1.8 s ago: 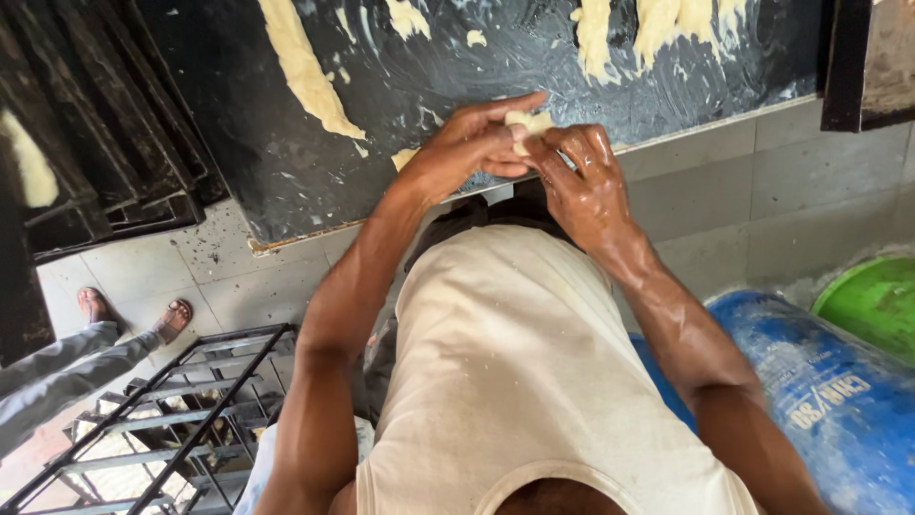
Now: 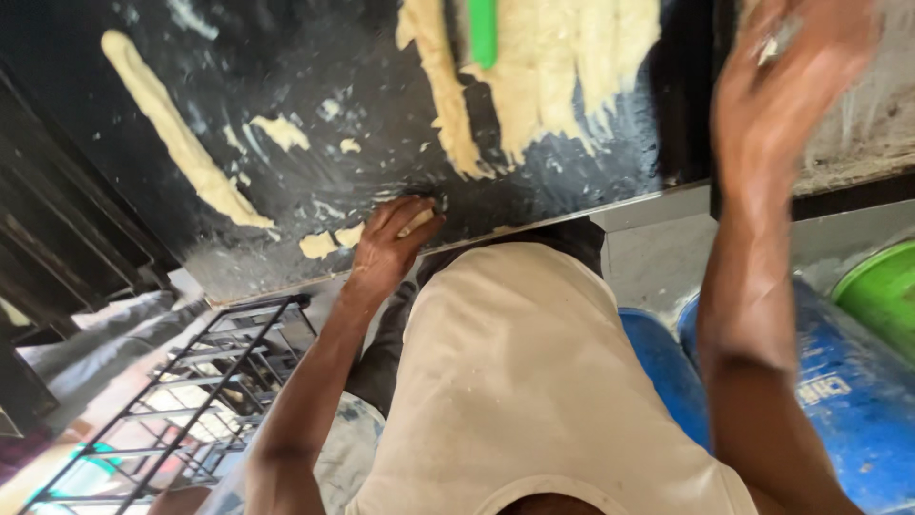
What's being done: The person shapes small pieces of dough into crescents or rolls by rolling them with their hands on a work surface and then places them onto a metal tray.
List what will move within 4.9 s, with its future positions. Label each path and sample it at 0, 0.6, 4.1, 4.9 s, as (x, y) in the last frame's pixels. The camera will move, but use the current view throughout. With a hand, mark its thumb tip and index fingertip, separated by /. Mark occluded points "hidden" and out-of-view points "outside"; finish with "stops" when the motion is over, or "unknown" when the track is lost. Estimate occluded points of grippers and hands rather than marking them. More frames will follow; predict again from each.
small dough piece: (416, 220) (399, 202) hidden hidden
left hand: (423, 229)/(435, 210) (398, 213)/(407, 184) (280, 272)/(280, 252) (277, 262)/(273, 243)

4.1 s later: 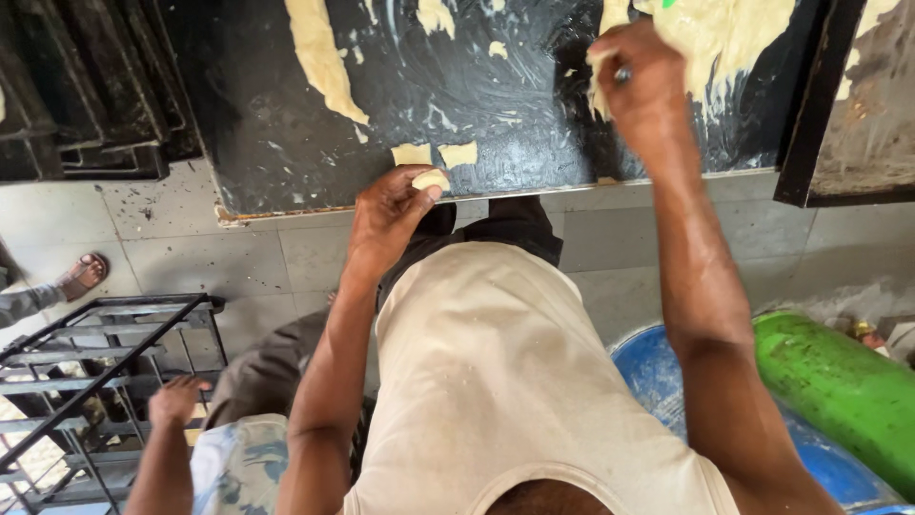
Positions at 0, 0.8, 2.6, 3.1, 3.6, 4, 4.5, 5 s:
small dough piece: (412, 153) (412, 153) (412, 153) (433, 154) (331, 141) (317, 144) (392, 137) (569, 151)
ragged dough scrap: (435, 16) (435, 16) (435, 16) (398, 48) (364, 79) (339, 102) (481, 139) hidden
left hand: (435, 186)/(434, 166) (437, 174)/(434, 152) (795, 55)/(833, 25) (492, 167)/(485, 131) (315, 160)/(314, 127) (297, 162)/(288, 140) (387, 148)/(384, 129) (588, 153)/(608, 135)
right hand: (618, 50)/(608, 32) (605, 8)/(586, 20) unknown

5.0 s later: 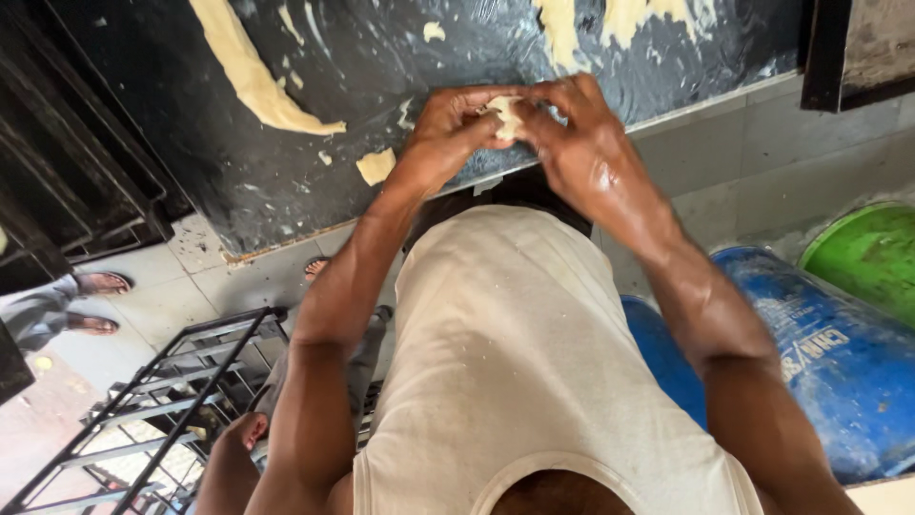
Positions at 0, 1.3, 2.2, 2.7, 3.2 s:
small dough piece: (376, 166) hidden (427, 156) (502, 147) (524, 139)
left hand: (510, 122)/(529, 95) outside (422, 154)/(418, 126) (485, 181)/(494, 133) (505, 175)/(522, 154)

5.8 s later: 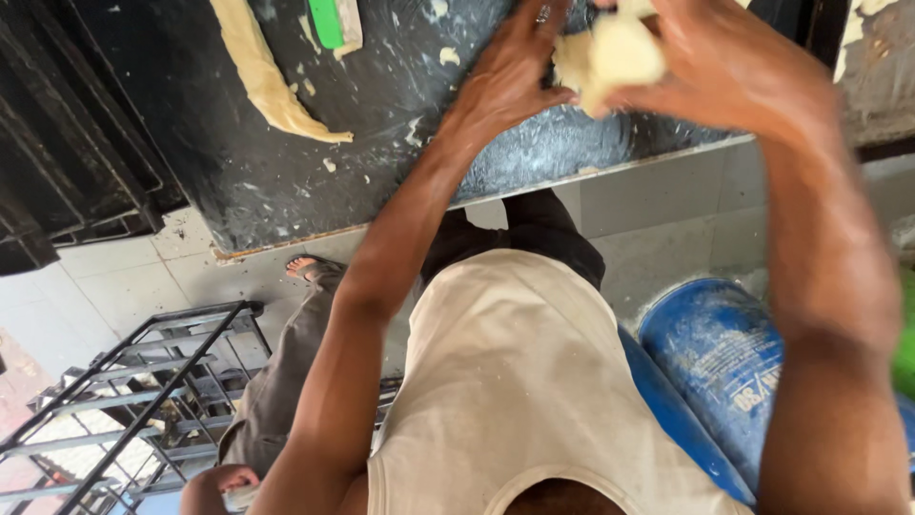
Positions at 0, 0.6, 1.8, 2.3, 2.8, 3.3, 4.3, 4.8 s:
green dough scraper: (332, 23) (332, 23) (332, 23) (389, 74) (446, 124) (522, 123) (803, 34) outside
long dough strip: (608, 60) (533, 172) (604, 165) (620, 120) stops
small dough piece: hidden hidden hidden hidden hidden (387, 171) (499, 144) (544, 116)
left hand: (571, 103)/outside (480, 208)/(447, 147) (437, 227)/(425, 166) (424, 236)/(412, 185) (411, 225)/(386, 189) (394, 185)/(386, 159) (509, 152)/(495, 101) (560, 133)/(561, 87)

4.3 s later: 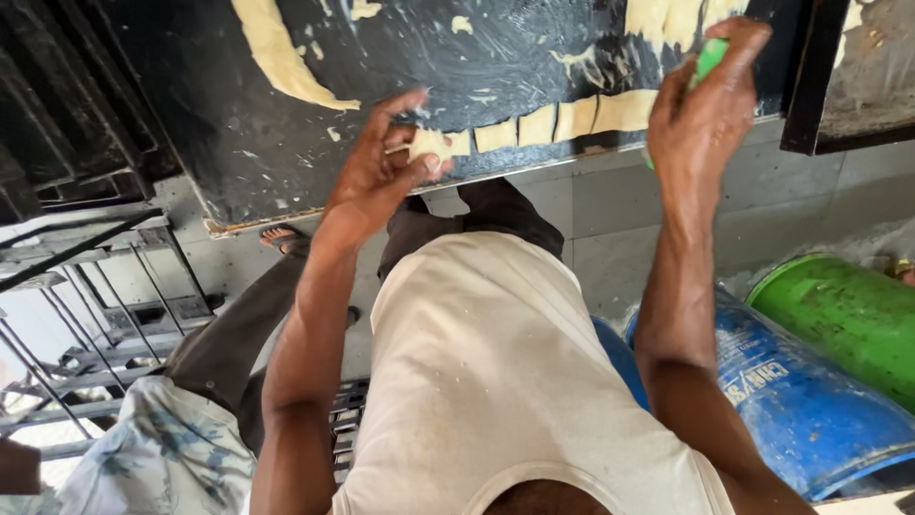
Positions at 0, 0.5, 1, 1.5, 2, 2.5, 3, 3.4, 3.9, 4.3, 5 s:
green dough scraper: (708, 60) (724, 28) hidden hidden hidden hidden hidden hidden hidden hidden hidden
small dough piece: (429, 146) (473, 121) (457, 99) (494, 135) (527, 132) (648, 147) hidden hidden hidden hidden hidden
small dough piece: hidden hidden hidden hidden hidden hidden hidden (542, 50) (530, 70) (519, 86) (588, 118)
left hand: (438, 154)/(425, 104) (487, 139)/(489, 94) (465, 103)/(469, 73) (497, 148)/(514, 112) (519, 151)/(536, 119) (632, 145)/(647, 137) (636, 88)/(660, 65) (516, 62)/(531, 54) outside (502, 121)/(521, 50) (566, 136)/(585, 103)
right hand: (678, 58)/(705, 23) (715, 38)/(738, 4) (654, 139)/(657, 120) (493, 136)/(498, 114) (533, 151)/(547, 126) (634, 171)/(659, 149) (784, 120)/(790, 110) (589, 111)/(603, 105) (507, 71)/(494, 53) (516, 97)/(529, 71) (590, 133)/(594, 117)

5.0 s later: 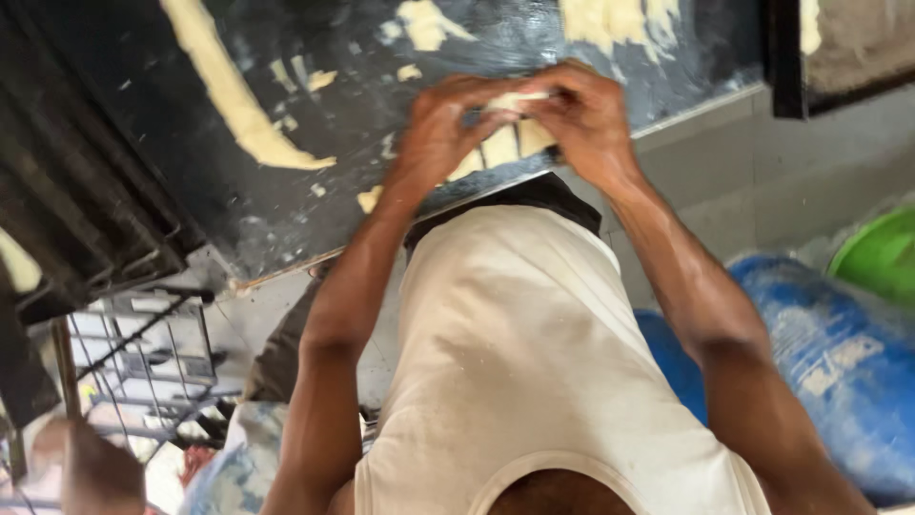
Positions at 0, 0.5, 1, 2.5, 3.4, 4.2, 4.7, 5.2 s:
small dough piece: (515, 102) (616, 71) hidden hidden hidden hidden hidden hidden
small dough piece: hidden hidden hidden (361, 112) (506, 112) hidden hidden hidden
small dough piece: hidden hidden hidden hidden hidden hidden (355, 106) (268, 176)
left hand: (503, 124)/(511, 87) (598, 78)/(617, 62) outside (375, 120)/(392, 82) (498, 125)/(505, 108) outside (337, 115)/(346, 94) (273, 186)/(265, 161)
right hand: (518, 117)/(514, 101) (616, 107)/(636, 59) outside (401, 139)/(377, 119) (504, 117)/(502, 92) (769, 40)/(772, 33) (439, 64)/(423, 42) unknown

